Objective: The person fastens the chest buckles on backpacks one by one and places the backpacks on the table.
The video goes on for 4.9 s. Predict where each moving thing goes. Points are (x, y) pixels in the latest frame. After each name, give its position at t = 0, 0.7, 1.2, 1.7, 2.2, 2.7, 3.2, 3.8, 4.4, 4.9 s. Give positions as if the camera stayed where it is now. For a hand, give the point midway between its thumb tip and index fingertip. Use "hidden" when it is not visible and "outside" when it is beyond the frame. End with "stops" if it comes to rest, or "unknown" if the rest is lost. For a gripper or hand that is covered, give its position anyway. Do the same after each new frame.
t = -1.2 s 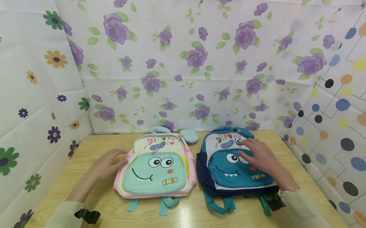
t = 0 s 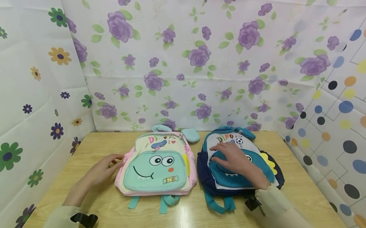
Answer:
right hand: (208, 153) (196, 157) (185, 162) (178, 166) (174, 172) stops

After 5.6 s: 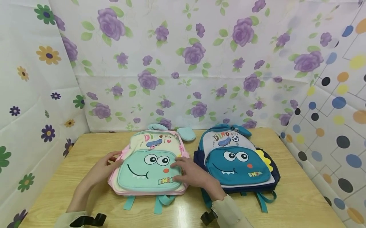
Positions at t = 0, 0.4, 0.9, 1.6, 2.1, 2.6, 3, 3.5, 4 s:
pink and mint dinosaur backpack: (151, 163) (151, 162) (150, 160) (150, 158) (149, 156) (147, 154) stops
left hand: (123, 154) (123, 151) (123, 147) (125, 139) (125, 139) (125, 137) (127, 135) (131, 134) (135, 132)
right hand: (170, 171) (170, 171) (170, 171) (170, 170) (169, 170) (166, 169) (165, 170) (163, 170) (160, 174)

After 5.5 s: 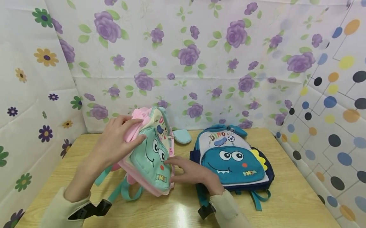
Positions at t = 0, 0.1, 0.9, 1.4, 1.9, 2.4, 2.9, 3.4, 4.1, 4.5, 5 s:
pink and mint dinosaur backpack: (147, 151) (147, 151) (155, 150) (161, 150) (168, 150) (176, 149) (178, 149) stops
left hand: (143, 128) (142, 128) (150, 129) (160, 129) (174, 126) (185, 126) (165, 123) (149, 136) (143, 147) (144, 151) (151, 157)
right hand: (164, 169) (166, 166) (163, 159) (175, 147) (183, 141) (186, 139) (188, 139) (192, 138) (193, 137) stops

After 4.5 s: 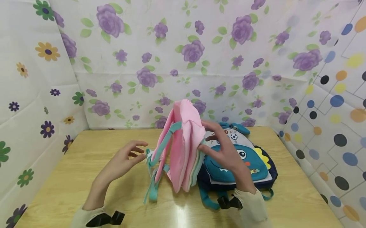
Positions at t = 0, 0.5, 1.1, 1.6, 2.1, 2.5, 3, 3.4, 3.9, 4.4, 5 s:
pink and mint dinosaur backpack: (182, 145) (184, 145) (185, 145) (187, 145) (188, 145) (190, 145) (186, 146) (180, 147) (175, 148) (170, 150) (162, 152)
left hand: (147, 149) (154, 154) (162, 158) (162, 159) (156, 158) (152, 155) (149, 154) (149, 155) (147, 155) (143, 154) (137, 153)
right hand: (198, 134) (198, 134) (199, 134) (202, 134) (206, 133) (207, 132) (204, 132) (201, 133) (198, 136) (195, 141) (190, 151)

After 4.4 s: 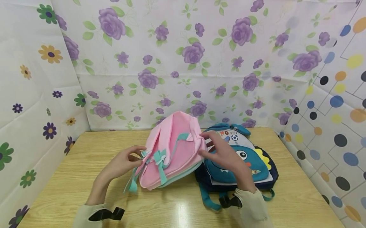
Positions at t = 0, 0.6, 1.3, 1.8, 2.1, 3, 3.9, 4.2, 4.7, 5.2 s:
pink and mint dinosaur backpack: (171, 151) (163, 153) (156, 156) stops
left hand: (145, 155) (138, 154) (133, 155) stops
right hand: (196, 142) (191, 152) (185, 164) (184, 166) (185, 165) (167, 161) (147, 156) (140, 155) (143, 160) (145, 163)

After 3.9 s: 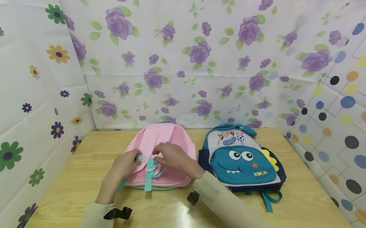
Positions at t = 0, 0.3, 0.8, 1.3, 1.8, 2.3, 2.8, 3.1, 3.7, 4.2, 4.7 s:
right hand: (153, 155) (146, 155) (148, 160) (150, 163) (152, 162) (155, 162) (156, 160) (154, 158) (153, 155) stops

